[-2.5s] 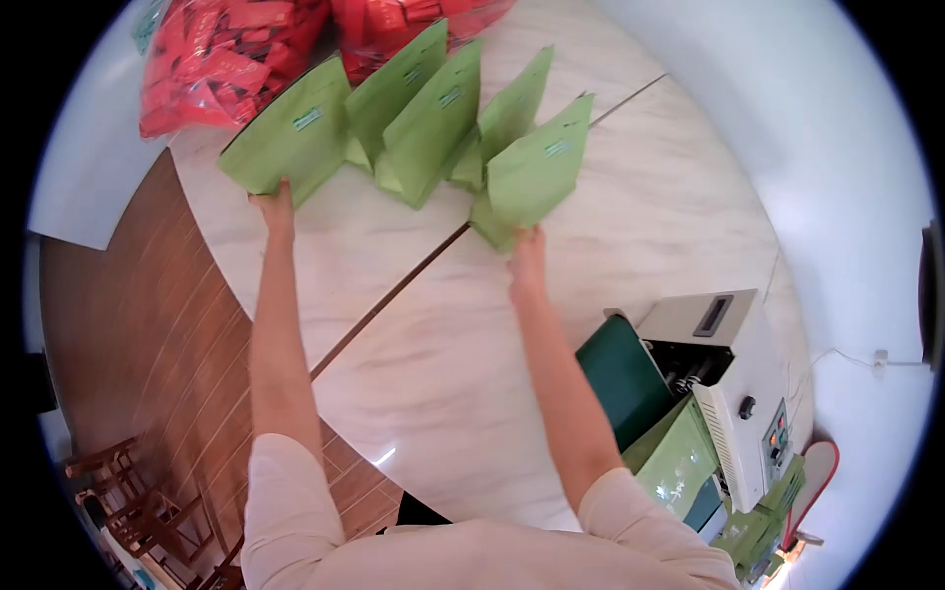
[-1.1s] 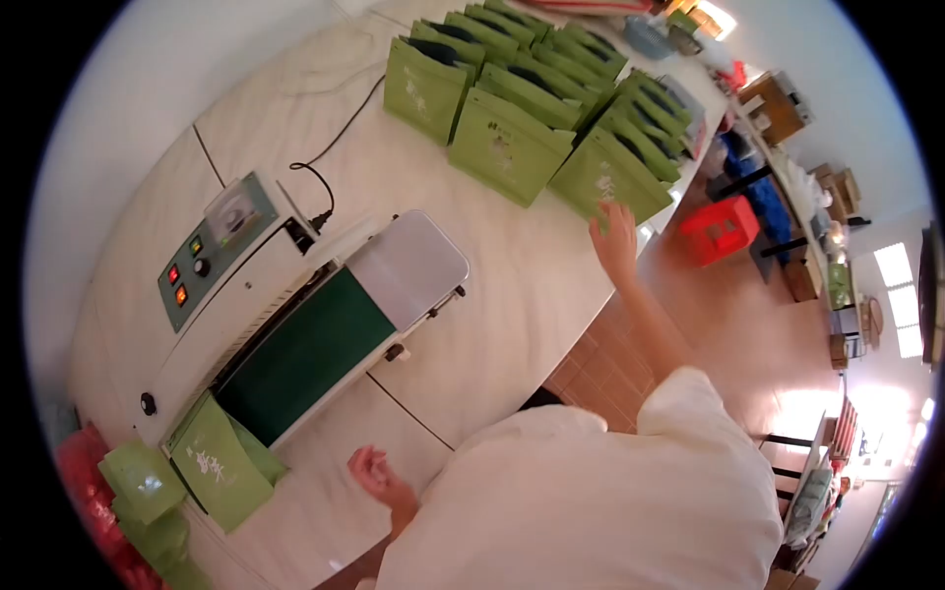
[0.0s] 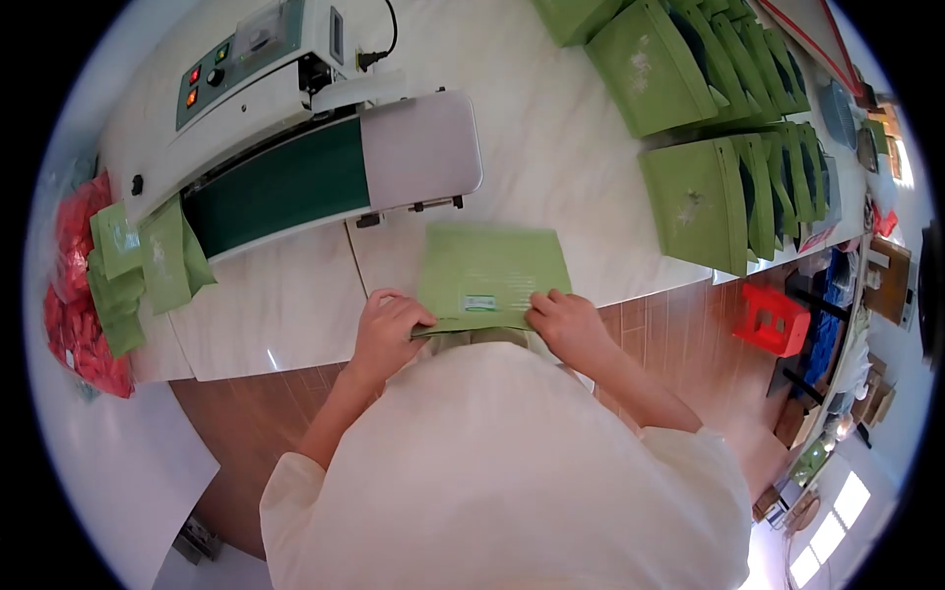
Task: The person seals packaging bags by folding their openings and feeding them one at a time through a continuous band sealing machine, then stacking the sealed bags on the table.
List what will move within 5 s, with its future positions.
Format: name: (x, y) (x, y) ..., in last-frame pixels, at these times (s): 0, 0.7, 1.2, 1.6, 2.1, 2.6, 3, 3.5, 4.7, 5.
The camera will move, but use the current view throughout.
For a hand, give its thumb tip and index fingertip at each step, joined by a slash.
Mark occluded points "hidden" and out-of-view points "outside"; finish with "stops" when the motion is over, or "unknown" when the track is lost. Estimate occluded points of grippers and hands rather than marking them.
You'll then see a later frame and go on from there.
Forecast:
green packaging bag: (490, 280) (415, 179) (403, 158) (385, 162) (356, 173) (345, 180) (329, 184) (315, 168) (283, 188) (279, 202)
left hand: (429, 333)/(428, 325) (338, 168)/(341, 184) (319, 130)/(332, 141) (299, 141)/(313, 149) (274, 150)/(287, 157) (264, 158)/(278, 161) (253, 164)/(264, 167) (229, 193)/(233, 190) (357, 326)/(356, 316) (360, 337)/(359, 327)
right hand: (547, 325)/(543, 322) (491, 147)/(502, 150) (467, 90)/(469, 107) (439, 88)/(442, 103) (417, 93)/(420, 110) (401, 97)/(406, 114) (384, 95)/(391, 113) (367, 103)/(375, 120) (321, 118)/(324, 131) (311, 128)/(314, 137)

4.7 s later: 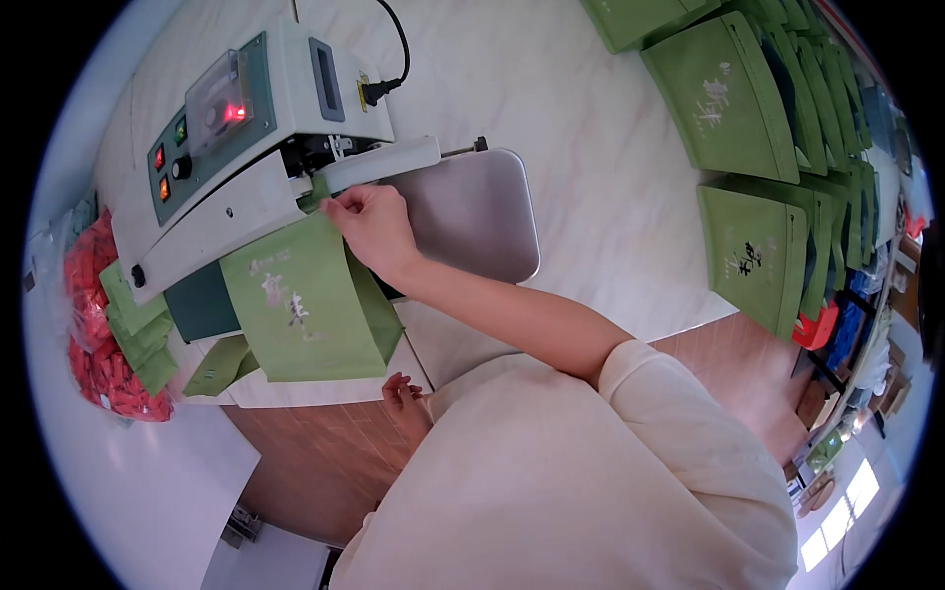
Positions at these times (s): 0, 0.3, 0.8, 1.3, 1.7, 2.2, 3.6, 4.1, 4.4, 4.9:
green packaging bag: (303, 295) (301, 302) (256, 331) stops
green packaging bag: (719, 97) (719, 97) (723, 97) (580, 330) (563, 376) (560, 380) (482, 257) (451, 254) (426, 256) (401, 261)
left hand: (403, 385)/(399, 375) (404, 387)/(402, 377) (435, 375)/(442, 370) (521, 391)/(494, 359) (531, 428)/(547, 406) (494, 420)/(512, 389) (388, 208)/(388, 208) (335, 202)/(350, 202) (312, 209)/(323, 206) (291, 222)/(301, 216)
right hand: (327, 205)/(335, 216) (317, 212)/(324, 217) (766, 127)/(781, 125) (648, 368)/(646, 369) (590, 423)/(584, 410) (609, 416)/(610, 414) (557, 180)/(568, 189) (535, 160)/(533, 177) (504, 163)/(502, 178) (471, 171)/(486, 183)

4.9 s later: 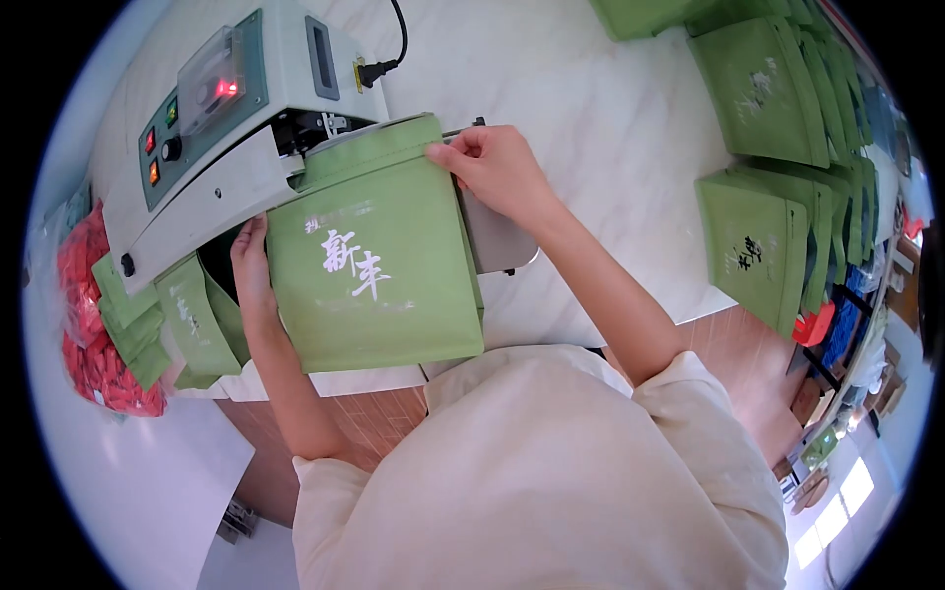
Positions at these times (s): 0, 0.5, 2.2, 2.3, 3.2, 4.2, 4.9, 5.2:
green packaging bag: (372, 251) (353, 257) (300, 280) (296, 278) (211, 315) stops
green packaging bag: (642, 15) (642, 15) (642, 15) (642, 15) outside (530, 389) (517, 370) (501, 382)
left hand: (259, 212)/(270, 206) (409, 386)/(410, 378) unknown
right hand: (433, 153)/(452, 167) (405, 158)/(428, 179) (326, 186)/(340, 199) (323, 188)/(336, 200) outside (596, 433)/(593, 436) (566, 418)/(558, 413) (570, 361)/(562, 362)

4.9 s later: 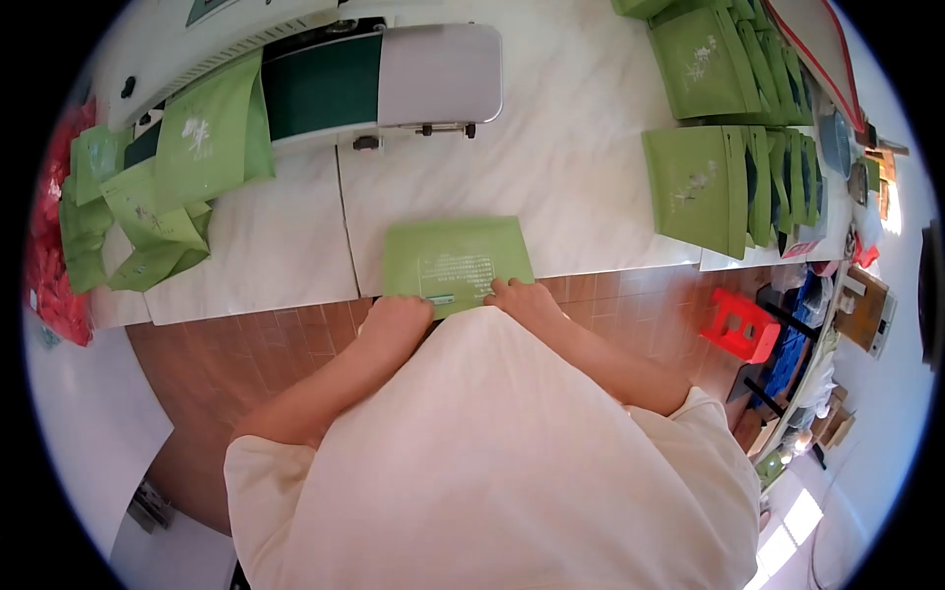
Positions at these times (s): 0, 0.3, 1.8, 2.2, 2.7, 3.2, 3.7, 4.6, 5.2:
green packaging bag: (456, 264) (443, 212) (380, 118) (359, 125) (336, 125) (325, 118) (314, 125) (285, 137) (266, 147)
left hand: (414, 323)/(418, 312) (368, 176)/(373, 171) (306, 36)/(310, 45) (285, 46)/(291, 52) (265, 71)/(261, 72) (373, 133)/(388, 117) (395, 126)/(415, 117) (393, 131)/(417, 121) (385, 144)/(409, 132)
right hand: (508, 314)/(498, 305) (520, 173)/(513, 168) (476, 12)/(471, 28) (455, 11)/(454, 30) (437, 12)/(437, 33) (423, 17)/(420, 34) (412, 16)/(408, 32) (384, 16)/(381, 31) (365, 19)/(363, 33)

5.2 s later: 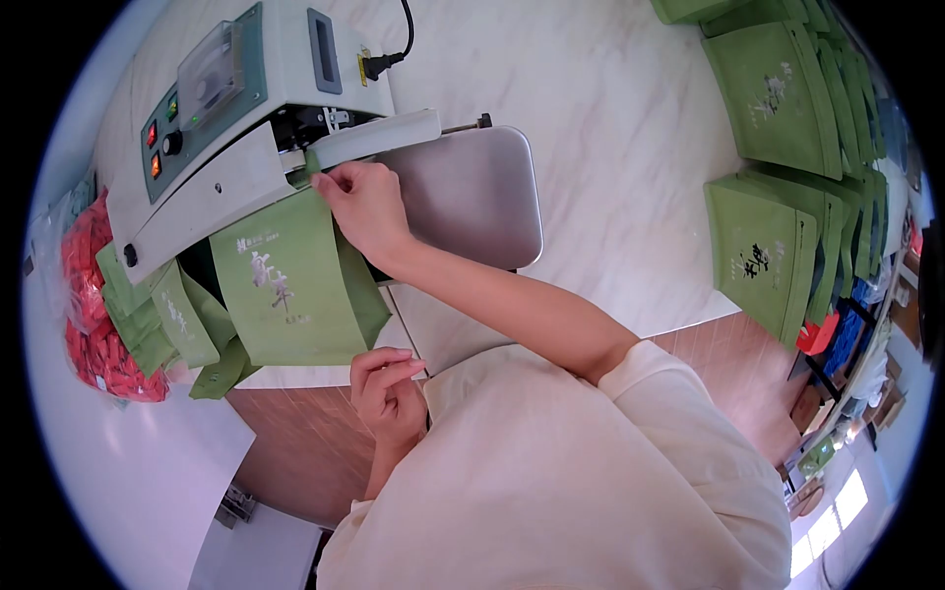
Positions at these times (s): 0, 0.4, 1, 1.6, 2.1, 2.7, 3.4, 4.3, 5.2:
green packaging bag: (289, 277) (259, 268) stops
green packaging bag: (694, 10) (694, 10) outside (554, 407) (508, 364) (422, 355) (426, 332) (416, 359) (438, 290)
left hand: (398, 366)/(416, 365) (395, 365)/(406, 370) (420, 382)/(428, 386) (489, 411)/(486, 394) (491, 428)/(503, 403) (397, 393)/(398, 378) (399, 372)/(401, 363) (414, 400)/(416, 391) (351, 241)/(350, 225)
right hand: (320, 180)/(329, 191) (372, 146)/(385, 148) outside/(728, 8) (632, 449)/(634, 452) (537, 404)/(529, 399) (170, 197)/(158, 185) (164, 161)/(163, 142) (477, 396)/(471, 395) (519, 208)/(519, 202)

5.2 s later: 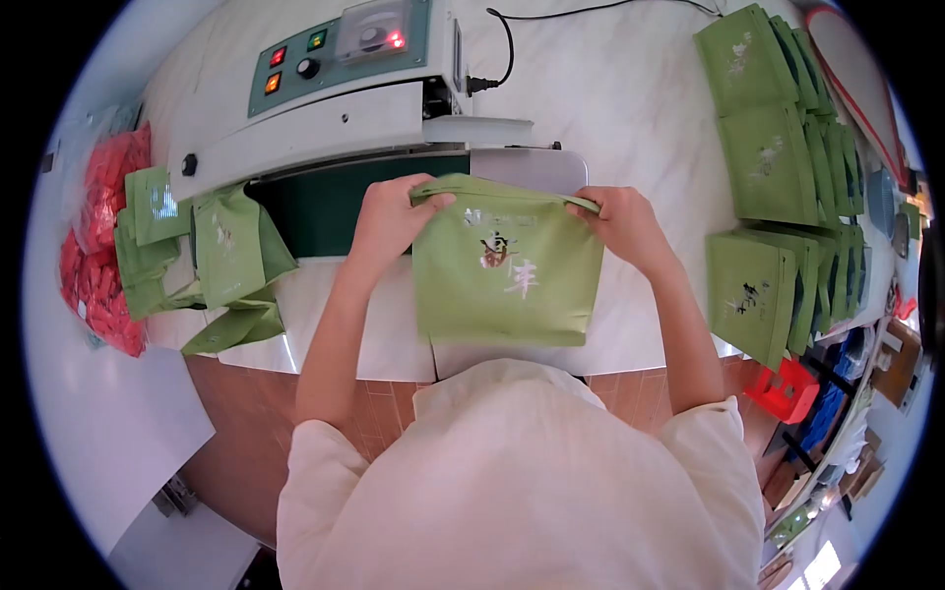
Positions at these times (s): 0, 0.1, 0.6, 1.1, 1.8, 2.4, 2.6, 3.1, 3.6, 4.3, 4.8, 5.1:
green packaging bag: (235, 329) (235, 329) (235, 329) (206, 320) (164, 386) (176, 325) (152, 339) stops
green packaging bag: hidden hidden hidden hidden (195, 407) (160, 327) (142, 351) stops
green packaging bag: (204, 270) (204, 270) (204, 270) (204, 270) (204, 270) (204, 270) (204, 270) (156, 322) stops
green packaging bag: (236, 243) (236, 243) (236, 243) (236, 243) (236, 243) (236, 243) (236, 243) (236, 243) (236, 243) (183, 305) (169, 295) (169, 295)
green packaging bag: (506, 261) (504, 242) (510, 257) (475, 300) (451, 309) (430, 318) (414, 320) (425, 322) (410, 326) (425, 323) (405, 336) (421, 338)
left hand: (445, 203)/(446, 192) (442, 183)/(440, 178) (179, 344)/(185, 366) (191, 331)/(195, 327) (143, 395)/(146, 398) (160, 322)/(154, 333) (157, 296)/(159, 306) (146, 322)/(148, 324) (159, 301)/(143, 293) (148, 318)/(148, 308) (268, 354)/(243, 319) (412, 366)/(419, 355)
right hand: (582, 207)/(580, 205) (579, 191)/(582, 189) (562, 200)/(570, 201) (527, 285)/(543, 282) (494, 318)/(513, 322) (456, 343)/(478, 340) (430, 343)/(455, 342) (452, 346)/(470, 341) (432, 344)/(451, 346) (452, 342)/(471, 340) (445, 378)/(438, 359) (482, 393)/(463, 375)

